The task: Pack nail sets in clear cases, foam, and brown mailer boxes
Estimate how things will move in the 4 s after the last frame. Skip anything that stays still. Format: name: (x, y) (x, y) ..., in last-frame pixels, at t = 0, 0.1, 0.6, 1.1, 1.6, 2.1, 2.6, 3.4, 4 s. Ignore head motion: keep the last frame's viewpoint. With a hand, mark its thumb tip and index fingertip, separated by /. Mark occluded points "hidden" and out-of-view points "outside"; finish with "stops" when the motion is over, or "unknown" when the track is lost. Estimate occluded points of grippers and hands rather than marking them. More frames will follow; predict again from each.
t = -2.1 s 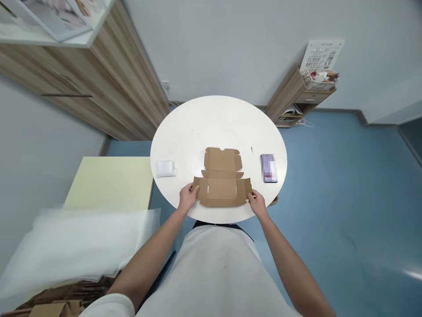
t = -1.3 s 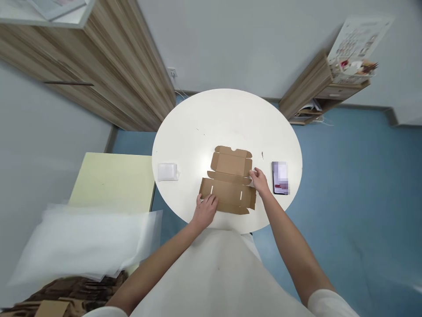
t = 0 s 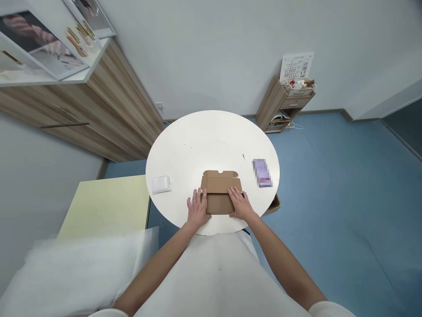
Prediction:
brown cardboard mailer box: (220, 195) (220, 195) (218, 195) (217, 197) (216, 200) (212, 202) (212, 200) (234, 190) (245, 188)
left hand: (207, 214)/(206, 192) (202, 213)/(198, 193) (201, 208)/(205, 201) (201, 203)/(201, 197) (204, 207)/(200, 200) (198, 210)/(197, 202) (202, 207)/(194, 198) (223, 214)/(221, 186) (231, 212)/(231, 187)
right hand: (231, 217)/(228, 190) (232, 216)/(228, 189) (227, 218)/(225, 191) (228, 224)/(222, 192) (225, 228)/(222, 193) (221, 231)/(219, 194) (222, 225)/(217, 192) (237, 214)/(245, 192) (262, 207)/(265, 202)

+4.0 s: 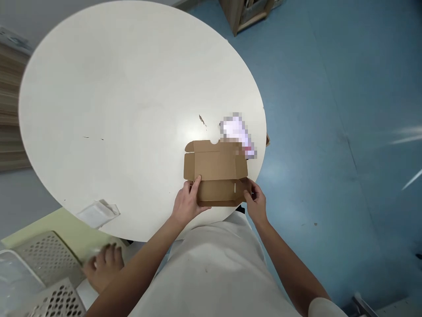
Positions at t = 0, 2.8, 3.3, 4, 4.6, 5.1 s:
brown cardboard mailer box: (217, 179) (167, 190) (164, 187) stops
white foam-wrapped nail case: (97, 214) (97, 214) (97, 214) (97, 216) (103, 217) (152, 204)
left hand: (209, 207)/(199, 177) (181, 219)/(157, 205) (167, 233)/(145, 225) (95, 231)/(84, 221) (106, 231)/(98, 216) (156, 225)/(142, 206)
right hand: (246, 192)/(249, 180) (195, 213)/(199, 182) (187, 229)/(186, 203) (83, 229)/(105, 205) (90, 236)/(103, 209) (162, 225)/(161, 193)

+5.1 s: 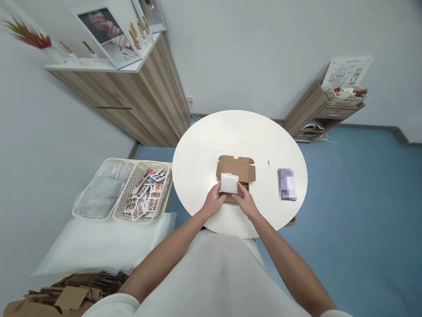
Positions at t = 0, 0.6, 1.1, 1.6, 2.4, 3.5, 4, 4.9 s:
brown cardboard mailer box: (236, 176) (236, 176) (236, 182) (236, 183) (239, 196) (239, 198) (247, 194) (248, 194)
white foam-wrapped nail case: (229, 183) (234, 192) (235, 193) (235, 193) hidden hidden hidden hidden
left hand: (223, 196)/(223, 181) (232, 206)/(232, 196) (220, 174)/(215, 171) (209, 176)/(221, 174) (222, 193)/(225, 193) (233, 218)/(224, 197) (236, 195)/(233, 197) (236, 196)/(234, 186)
right hand: (233, 195)/(237, 180) (237, 203)/(235, 195) (262, 175)/(252, 176) (264, 174)/(249, 172) (263, 190)/(251, 189) (250, 217)/(253, 195) (264, 190)/(258, 190) (266, 195)/(260, 189)

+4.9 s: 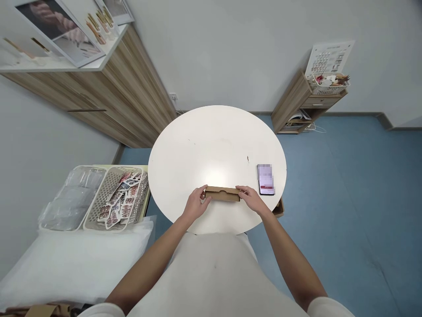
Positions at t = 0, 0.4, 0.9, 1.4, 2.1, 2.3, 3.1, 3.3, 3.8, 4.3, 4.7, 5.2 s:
brown cardboard mailer box: (222, 194) (221, 193) (221, 190) (221, 197) (225, 201) (240, 206) (272, 210) stops
left hand: (209, 197)/(208, 187) (205, 193)/(207, 190) (205, 196)/(206, 189) (202, 224)/(203, 211) (208, 222)/(205, 210) (229, 222)/(226, 211) unknown
right hand: (240, 193)/(235, 187) (237, 195)/(235, 189) (235, 198)/(235, 188) (229, 226)/(231, 208) (232, 231)/(236, 219) (257, 235)/(262, 222) (322, 228)/(327, 221) (315, 226)/(321, 218) (294, 218)/(296, 204) (260, 190)/(262, 181) (229, 207)/(229, 196) (197, 228)/(193, 222)

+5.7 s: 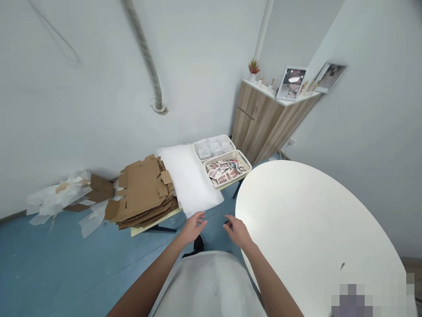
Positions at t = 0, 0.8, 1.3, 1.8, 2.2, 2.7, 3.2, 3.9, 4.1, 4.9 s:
card of press-on nails: hidden hidden (221, 169) (221, 170) (222, 171) (226, 203) (259, 244) (275, 247) (267, 237) (249, 198)
left hand: (207, 221)/(207, 214) (204, 187)/(206, 183) (221, 167)/(220, 166) unknown
right hand: (226, 226)/(225, 216) (216, 193)/(219, 188) (222, 171)/(224, 168) (221, 171)/(223, 170) (223, 175)/(223, 174) (226, 210)/(236, 202) (260, 254)/(259, 257) (279, 259)/(278, 263) (271, 246)/(271, 252) (245, 203)/(257, 200)

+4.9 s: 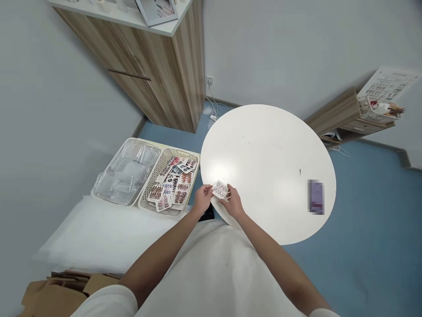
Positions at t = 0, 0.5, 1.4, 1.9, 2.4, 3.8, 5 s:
card of press-on nails: (220, 189) (217, 185) (215, 177) stops
left hand: (213, 189)/(213, 187) (213, 195)/(213, 186) (211, 195)/(211, 185) (213, 203)/(212, 193) unknown
right hand: (220, 199)/(227, 183) (221, 194)/(222, 179) (220, 200)/(217, 187) unknown

